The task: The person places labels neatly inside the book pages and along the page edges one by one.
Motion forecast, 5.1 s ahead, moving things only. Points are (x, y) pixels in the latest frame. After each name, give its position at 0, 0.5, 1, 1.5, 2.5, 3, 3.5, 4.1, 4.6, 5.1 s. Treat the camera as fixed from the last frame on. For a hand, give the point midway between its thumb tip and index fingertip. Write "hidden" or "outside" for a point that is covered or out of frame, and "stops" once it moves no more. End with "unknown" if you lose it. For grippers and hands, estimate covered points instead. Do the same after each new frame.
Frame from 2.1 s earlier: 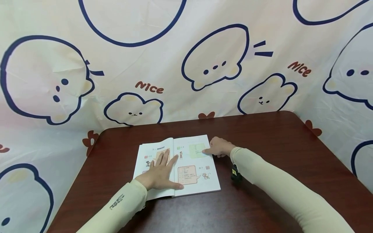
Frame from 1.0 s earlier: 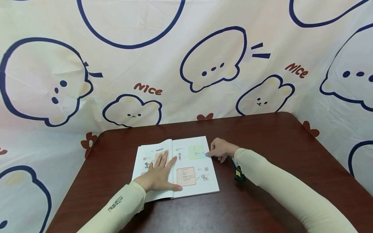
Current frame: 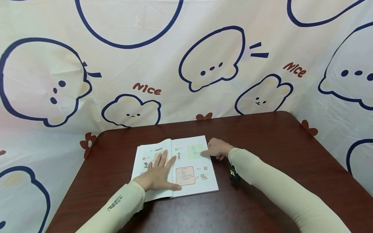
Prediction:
right hand: (203, 155) (202, 153) (205, 155) (209, 154) (213, 150) (215, 149) (219, 150) (223, 149) (229, 155) (233, 161)

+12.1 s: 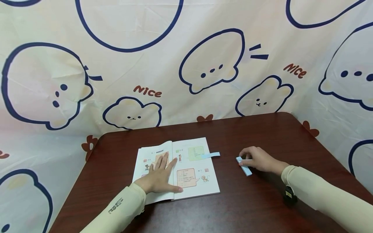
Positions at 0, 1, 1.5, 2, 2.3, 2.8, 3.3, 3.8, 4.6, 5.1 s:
light blue sticky label pad: (244, 166) (244, 166) (236, 164) (235, 165) (235, 165) (236, 165) (236, 166) (231, 167) (230, 164) (229, 157)

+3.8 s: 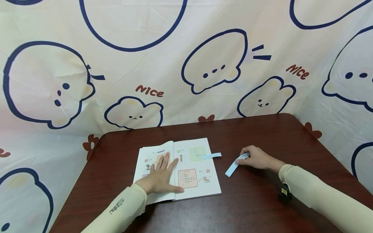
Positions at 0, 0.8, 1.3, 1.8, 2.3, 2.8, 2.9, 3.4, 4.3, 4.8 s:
light blue sticky label pad: (233, 168) (232, 165) (231, 158) stops
light blue sticky label strip: (243, 157) (245, 156) (246, 154) (246, 152) (244, 151) (244, 151) (241, 151) (243, 149) (244, 151) (241, 152)
right hand: (234, 160) (237, 161) (237, 160) (236, 156) (237, 156) (238, 153) stops

